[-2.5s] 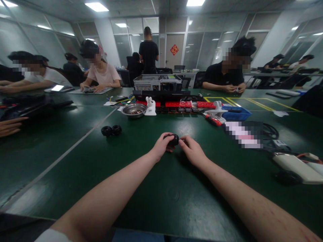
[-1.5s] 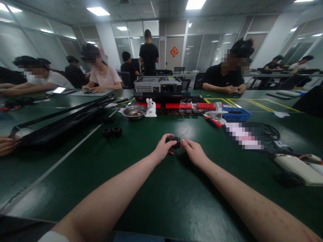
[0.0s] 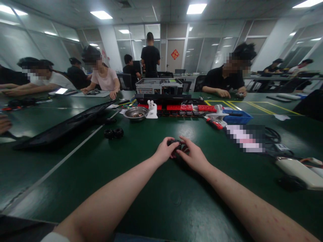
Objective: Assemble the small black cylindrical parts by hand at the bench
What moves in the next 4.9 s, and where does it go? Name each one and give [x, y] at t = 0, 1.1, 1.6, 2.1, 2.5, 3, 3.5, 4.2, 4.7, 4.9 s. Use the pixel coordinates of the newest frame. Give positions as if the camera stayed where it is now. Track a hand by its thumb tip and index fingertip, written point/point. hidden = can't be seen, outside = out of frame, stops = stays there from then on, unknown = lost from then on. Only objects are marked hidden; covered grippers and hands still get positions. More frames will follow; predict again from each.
left hand: [171, 141]/[168, 138] [129, 126]/[123, 118] [116, 132]/[112, 127] [153, 137]/[151, 130] [174, 135]/[172, 137] [177, 145]/[174, 139] [173, 138]/[172, 138] [175, 143]/[171, 134] [170, 135]/[169, 136] [176, 143]/[171, 136]
right hand: [172, 148]/[172, 135] [173, 145]/[172, 143] [173, 145]/[172, 145] [175, 142]/[175, 143] [177, 142]/[176, 144] [180, 138]/[178, 139] [175, 147]/[174, 140] [176, 142]/[175, 149] [177, 141]/[176, 139] [179, 139]/[178, 150]

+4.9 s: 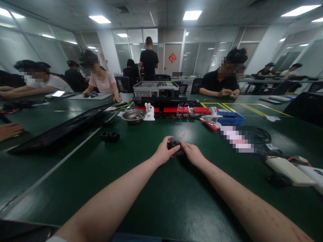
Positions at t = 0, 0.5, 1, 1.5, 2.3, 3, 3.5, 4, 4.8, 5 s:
left hand: [171, 144]/[167, 137] [166, 136]/[167, 140] [171, 144]/[168, 138] [167, 138]/[166, 138] [167, 139]/[167, 140] [166, 136]/[165, 140] [168, 143]/[166, 137] [167, 138]/[166, 140] stops
right hand: [175, 140]/[174, 151] [169, 149]/[166, 139] [173, 141]/[173, 151] [171, 144]/[168, 140] [169, 149]/[167, 138] [168, 151]/[167, 145] [170, 144]/[171, 152] [168, 152]/[168, 140] [168, 151]/[167, 141] [169, 145]/[170, 143]

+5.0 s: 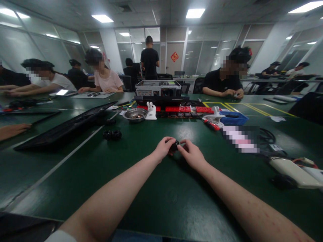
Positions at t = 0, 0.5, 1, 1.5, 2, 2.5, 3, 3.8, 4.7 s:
left hand: [168, 137]/[167, 138] [167, 137]/[167, 136] [169, 140]/[166, 135] [167, 136]/[165, 134] [170, 141]/[168, 135] [169, 139]/[168, 137] [170, 138]/[168, 136] [172, 145]/[169, 133] [172, 143]/[169, 135]
right hand: [171, 144]/[172, 142] [171, 147]/[170, 142] [174, 142]/[173, 143] [173, 147]/[170, 139] [172, 143]/[172, 148] [171, 146]/[171, 140] [173, 144]/[171, 142] [173, 142]/[173, 149] [173, 142]/[173, 148]

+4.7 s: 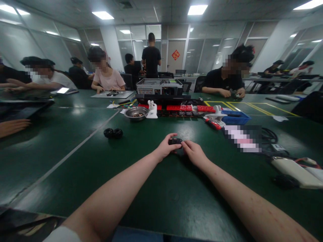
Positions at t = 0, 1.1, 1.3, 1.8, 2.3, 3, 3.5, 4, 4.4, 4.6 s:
left hand: [173, 142]/[171, 134] [170, 136]/[169, 136] [170, 138]/[169, 135] [170, 136]/[169, 136] [170, 140]/[168, 135] [173, 141]/[170, 137] [171, 137]/[169, 136] [172, 141]/[169, 135] [169, 136]/[170, 137] [168, 137]/[169, 136]
right hand: [175, 141]/[174, 146] [173, 147]/[170, 138] [173, 143]/[172, 141] [173, 148]/[170, 138] [173, 143]/[171, 146] [173, 143]/[171, 143] [172, 148]/[171, 137] [173, 142]/[173, 148] [172, 148]/[170, 138] [173, 143]/[172, 142]

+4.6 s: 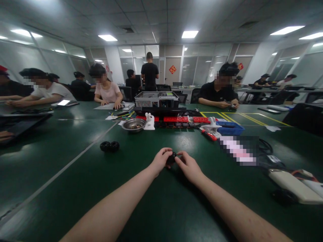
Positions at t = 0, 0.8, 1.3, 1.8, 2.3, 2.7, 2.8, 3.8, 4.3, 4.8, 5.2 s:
right hand: [168, 157]/[169, 155] [168, 156]/[170, 162] [168, 160]/[167, 151] [169, 157]/[169, 159] [169, 157]/[168, 156] [168, 160]/[167, 152] [168, 161]/[167, 150] [168, 161]/[167, 149] [169, 156]/[169, 157] [171, 154]/[172, 162] [169, 160]/[168, 153]

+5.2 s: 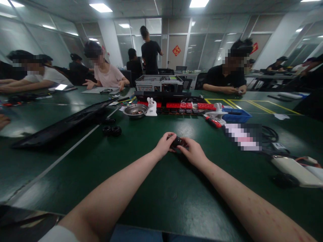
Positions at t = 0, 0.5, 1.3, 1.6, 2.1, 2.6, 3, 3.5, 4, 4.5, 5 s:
left hand: [169, 134]/[168, 133] [171, 141]/[170, 134] [171, 140]/[169, 133] [169, 135]/[168, 132] [171, 138]/[170, 134] [168, 133]/[168, 134] [169, 137]/[168, 133] [168, 133]/[168, 134] [170, 140]/[169, 133] [168, 134]/[168, 134] [171, 140]/[171, 133]
right hand: [172, 144]/[171, 138] [173, 139]/[175, 148] [172, 140]/[173, 147] [172, 145]/[171, 136] [175, 139]/[173, 145] [172, 146]/[170, 135] [176, 137]/[174, 144] [172, 146]/[170, 134] [173, 139]/[174, 146] [172, 145]/[170, 134] [174, 138]/[175, 147]

